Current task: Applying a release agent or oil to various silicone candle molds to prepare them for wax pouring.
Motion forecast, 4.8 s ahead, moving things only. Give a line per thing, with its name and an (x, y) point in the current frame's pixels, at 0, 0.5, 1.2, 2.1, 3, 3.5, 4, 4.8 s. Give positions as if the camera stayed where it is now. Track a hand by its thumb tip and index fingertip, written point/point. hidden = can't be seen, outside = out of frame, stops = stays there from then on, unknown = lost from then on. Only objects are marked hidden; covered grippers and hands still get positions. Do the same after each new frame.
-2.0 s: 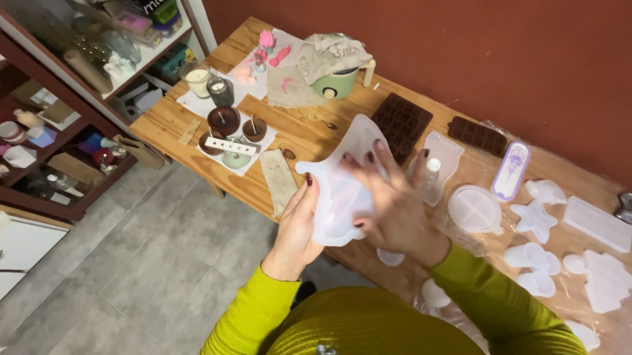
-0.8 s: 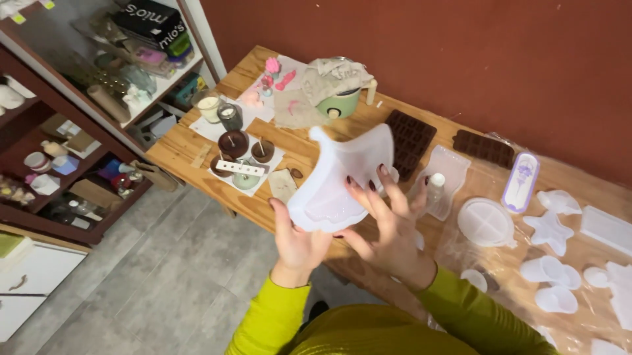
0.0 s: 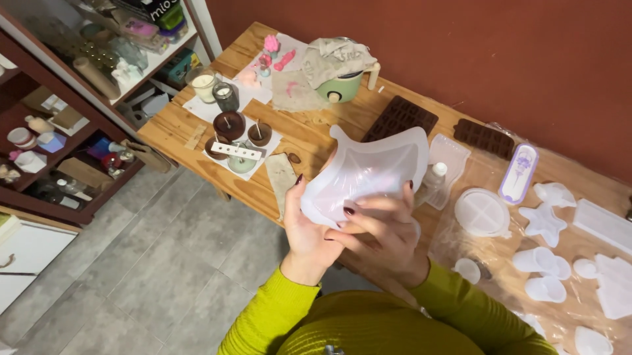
ginkgo leaf silicone mold: (363, 179) (354, 179) (356, 180) (355, 186) (358, 188) (359, 205) (359, 217) (352, 196)
left hand: (299, 180)/(341, 164) (292, 173)/(331, 139) (282, 166)/(341, 145) (285, 160)/(338, 145) (291, 164)/(346, 153) (325, 192)/(338, 157) (351, 196)/(361, 174) (330, 200)/(326, 183)
right hand: (337, 236)/(353, 217) (356, 221)/(367, 193) (342, 221)/(355, 190) (369, 234)/(392, 195) (364, 242)/(381, 212) (381, 248)/(405, 184) (365, 274)/(396, 200) (384, 235)/(403, 171)

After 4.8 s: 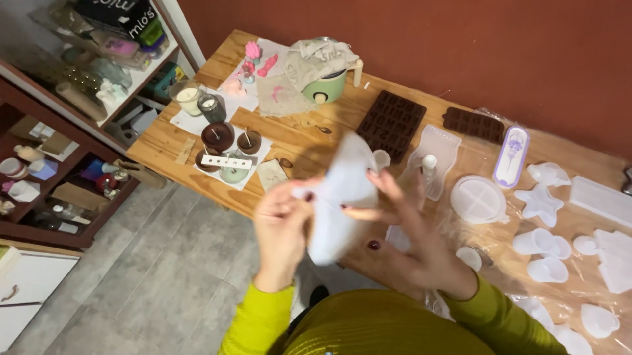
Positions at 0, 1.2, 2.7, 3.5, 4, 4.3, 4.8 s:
ginkgo leaf silicone mold: (342, 199) (322, 184) (340, 218) (343, 211) stops
oval silicone tray mold: (398, 237) (398, 237) (398, 237) (393, 250) (380, 257) (369, 265) (358, 250)
clear plastic oil bottle: (419, 179) (419, 179) (419, 179) (419, 179) (421, 181) (450, 180) (463, 216)
left hand: (319, 206)/(313, 190) (287, 179)/(306, 172) (314, 206)/(327, 203) (362, 235)/(378, 237) (344, 241)/(375, 224) (333, 251)/(366, 230) (323, 238)/(349, 223)
right hand: (372, 238)/(384, 173) (369, 212)/(363, 182) (404, 279)/(402, 269) (409, 260)/(424, 239) (395, 191)/(424, 160) (417, 191)/(436, 151) (428, 246)/(387, 200)

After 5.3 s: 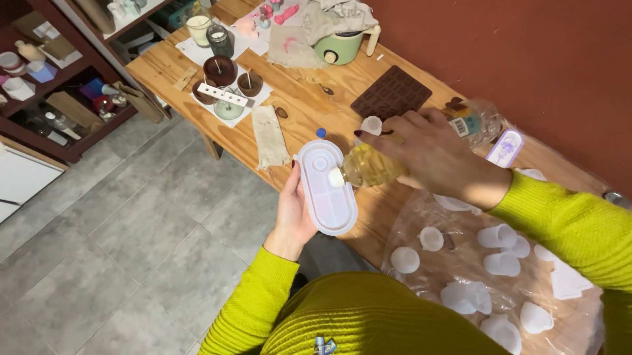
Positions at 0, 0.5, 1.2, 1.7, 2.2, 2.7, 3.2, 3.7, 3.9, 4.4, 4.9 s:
oval silicone tray mold: (327, 187) (330, 187) (335, 190) (334, 192) (325, 197) (328, 200) (337, 210) (328, 200) (331, 202) (331, 202) (328, 196)
clear plastic oil bottle: (417, 146) (425, 141) (436, 138) (404, 158) (393, 162) stops
left hand: (296, 163)/(327, 153) (299, 161)/(330, 154) (304, 167)/(331, 156) (304, 166)/(339, 156) (295, 172)/(330, 162) (295, 176)/(332, 165) (305, 184)/(341, 178) (295, 181)/(334, 168) (305, 186)/(338, 172) (316, 194)/(318, 167) (304, 183)/(318, 166)
right hand: (391, 185)/(355, 131) (401, 168)/(356, 130) (420, 165)/(366, 141) (399, 187)/(379, 138) (382, 171)/(391, 147) (405, 171)/(432, 143) (369, 260)/(343, 220) (366, 293)/(348, 245) (351, 265)/(340, 208) (338, 228)/(358, 168) (354, 270)/(363, 220)

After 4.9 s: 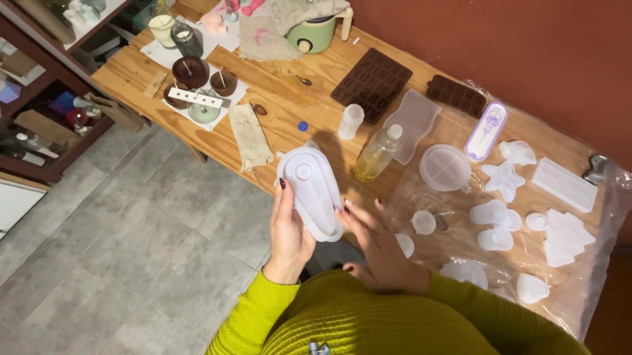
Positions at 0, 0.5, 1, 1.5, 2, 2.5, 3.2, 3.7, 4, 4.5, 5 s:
oval silicone tray mold: (312, 193) (320, 193) (328, 202) (329, 186) (315, 194) (316, 193) (312, 175) (325, 184) (327, 193) (327, 195) (322, 187)
left hand: (284, 184)/(298, 164) (291, 183)/(314, 158) (304, 190)/(315, 162) (338, 204)/(324, 163) (321, 201)/(312, 161) (278, 175)/(322, 150) (288, 168)/(290, 138) (288, 159)/(328, 141) (286, 159)/(337, 148) (292, 159)/(341, 150) (280, 155)/(333, 140)
right hand: (344, 267)/(349, 215) (343, 269)/(337, 217) (324, 243)/(336, 180) (371, 200)/(344, 177) (405, 177)/(374, 171) (331, 285)/(328, 224) (315, 263)/(323, 192) (363, 257)/(352, 229) (372, 257)/(367, 203) (358, 256)/(329, 200) (376, 254)/(351, 203)

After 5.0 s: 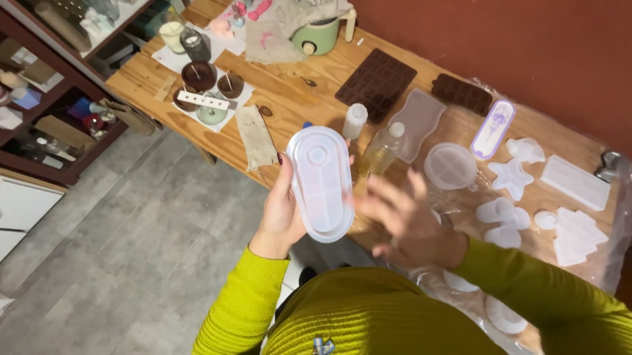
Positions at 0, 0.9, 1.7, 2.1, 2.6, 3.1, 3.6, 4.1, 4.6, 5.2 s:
oval silicone tray mold: (322, 183) (204, 190) (169, 216) (168, 183) (240, 169) (292, 194) (264, 213) (274, 217) (281, 214) (299, 209)
left hand: (280, 152)/(332, 137) (144, 191)/(178, 149) (115, 214)/(150, 185) (124, 173)/(161, 156) (204, 163)/(228, 139) (271, 198)/(257, 164) (197, 196)/(253, 153) (213, 194)/(274, 152) (243, 197)/(272, 167) (266, 188)/(287, 167)
right hand: (376, 249)/(351, 199) (452, 161)/(432, 175) (258, 161)/(251, 143) (252, 157)/(246, 142) (255, 201)/(259, 144) (335, 236)/(323, 200) (323, 264)/(305, 223) (307, 285)/(283, 232) (299, 255)/(281, 197) (326, 226)/(299, 183)

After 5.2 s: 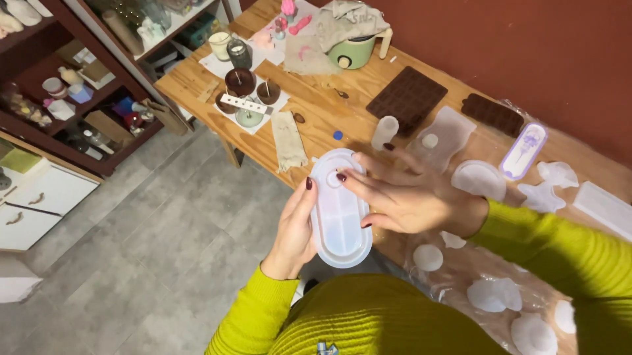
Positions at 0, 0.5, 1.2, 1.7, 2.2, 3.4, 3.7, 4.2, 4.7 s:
oval silicone tray mold: (340, 208) (342, 202) (337, 194) (339, 201) (358, 221) (344, 211) (348, 218) (339, 206) (337, 199)
left hand: (311, 186)/(330, 169) (325, 190)/(332, 167) (316, 189)/(319, 167) (315, 194)/(331, 173) (336, 197)/(350, 179) (272, 183)/(323, 172) (296, 168)/(376, 172) (308, 177)/(354, 167) (306, 168)/(356, 156)
right hand: (366, 226)/(347, 181) (361, 216)/(343, 186) (385, 209)/(381, 174) (337, 252)/(332, 194) (363, 211)/(369, 160) (398, 187)/(411, 137) (366, 168)/(351, 102) (354, 239)/(344, 184) (364, 234)/(350, 188)

